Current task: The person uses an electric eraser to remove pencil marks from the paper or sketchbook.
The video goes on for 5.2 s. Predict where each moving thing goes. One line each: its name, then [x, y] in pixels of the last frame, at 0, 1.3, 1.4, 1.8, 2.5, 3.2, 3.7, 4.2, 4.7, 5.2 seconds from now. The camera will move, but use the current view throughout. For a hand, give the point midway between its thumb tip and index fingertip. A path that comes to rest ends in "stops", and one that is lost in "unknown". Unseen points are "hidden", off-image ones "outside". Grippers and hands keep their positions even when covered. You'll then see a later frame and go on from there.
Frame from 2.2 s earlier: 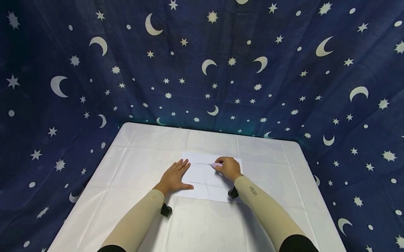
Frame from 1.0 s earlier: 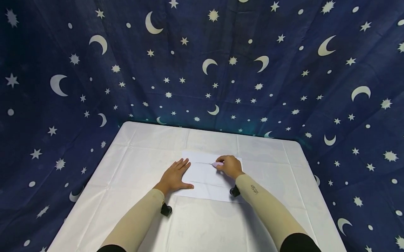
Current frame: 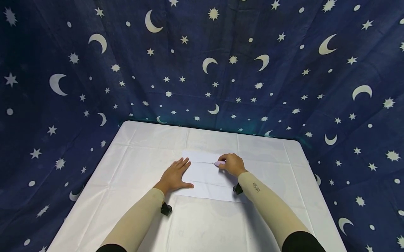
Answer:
lilac electric eraser: [220, 163] [214, 163] stops
right hand: [219, 164] [214, 164] stops

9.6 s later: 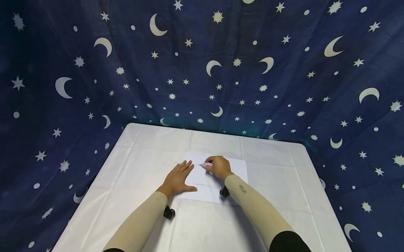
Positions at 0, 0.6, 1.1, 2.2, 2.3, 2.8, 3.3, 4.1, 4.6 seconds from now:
lilac electric eraser: [206, 165] [211, 165] [209, 165] [213, 165] [214, 165] [208, 165] [218, 166] [232, 169] [233, 172]
right hand: [207, 166] [211, 166] [209, 167] [214, 167] [214, 167] [209, 166] [219, 168] [232, 170] [233, 175]

